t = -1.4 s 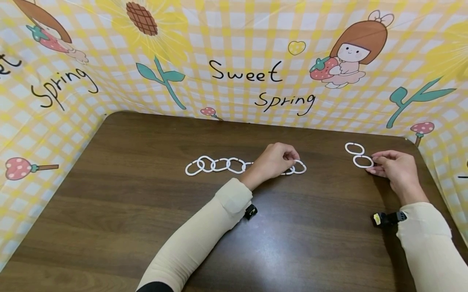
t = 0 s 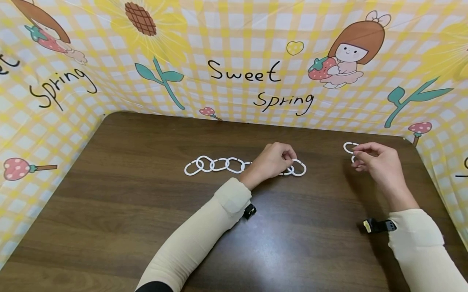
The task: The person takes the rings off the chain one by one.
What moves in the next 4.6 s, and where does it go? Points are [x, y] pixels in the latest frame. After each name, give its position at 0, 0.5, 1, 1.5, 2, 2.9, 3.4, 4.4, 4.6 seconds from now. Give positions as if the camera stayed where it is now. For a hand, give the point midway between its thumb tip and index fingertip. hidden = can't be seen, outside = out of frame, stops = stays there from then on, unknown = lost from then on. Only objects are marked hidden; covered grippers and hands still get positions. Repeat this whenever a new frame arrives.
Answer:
left hand: [284, 159] [283, 160] [282, 160] [283, 160] [282, 161] [281, 161] [280, 161] [274, 171] [274, 173]
right hand: [343, 151] [331, 153] [317, 156] [306, 161] [299, 162] stops

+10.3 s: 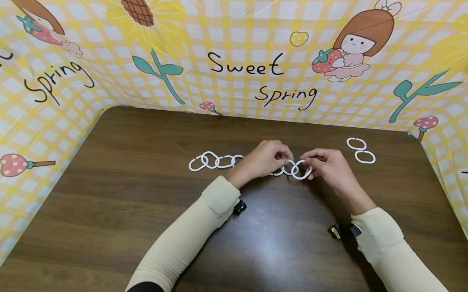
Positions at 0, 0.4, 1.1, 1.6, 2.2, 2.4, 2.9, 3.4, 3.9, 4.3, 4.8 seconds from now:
white plastic ring: [302, 170] [309, 166] [332, 156] [345, 152] stops
right hand: [295, 159] [302, 156] [328, 148] [342, 146] stops

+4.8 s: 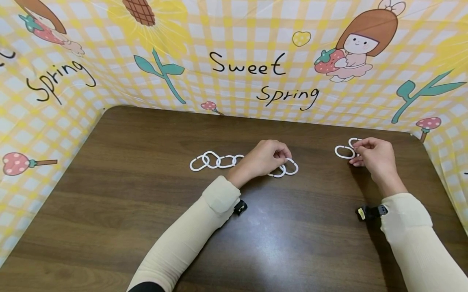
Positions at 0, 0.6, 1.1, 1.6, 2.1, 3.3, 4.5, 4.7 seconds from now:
left hand: [279, 159] [277, 158] [275, 158] [272, 159] [272, 159] [268, 156] [267, 172] [268, 173]
right hand: [343, 146] [325, 146] [309, 150] [299, 153] [293, 157] [285, 160] stops

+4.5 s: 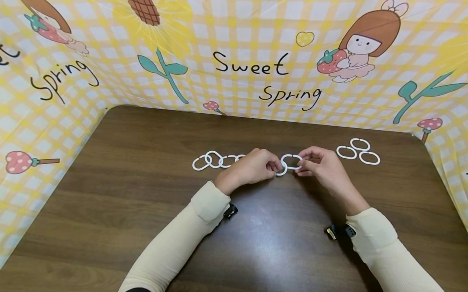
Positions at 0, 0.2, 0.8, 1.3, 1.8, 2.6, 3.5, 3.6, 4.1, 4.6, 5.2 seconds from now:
left hand: [270, 172] [270, 173] [269, 177] [269, 177] [272, 170] [272, 163] stops

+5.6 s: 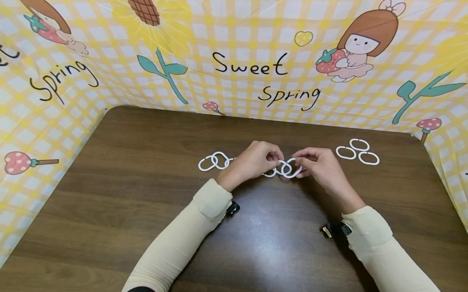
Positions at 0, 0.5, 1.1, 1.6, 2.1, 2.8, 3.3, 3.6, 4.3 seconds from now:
white plastic ring: [291, 168] [291, 169] [291, 169] [293, 169] [298, 169] [317, 167] [336, 164] [341, 164] [346, 165]
right hand: [286, 159] [286, 159] [286, 159] [286, 159] [292, 159] [314, 160] [333, 159] [339, 159] [342, 162]

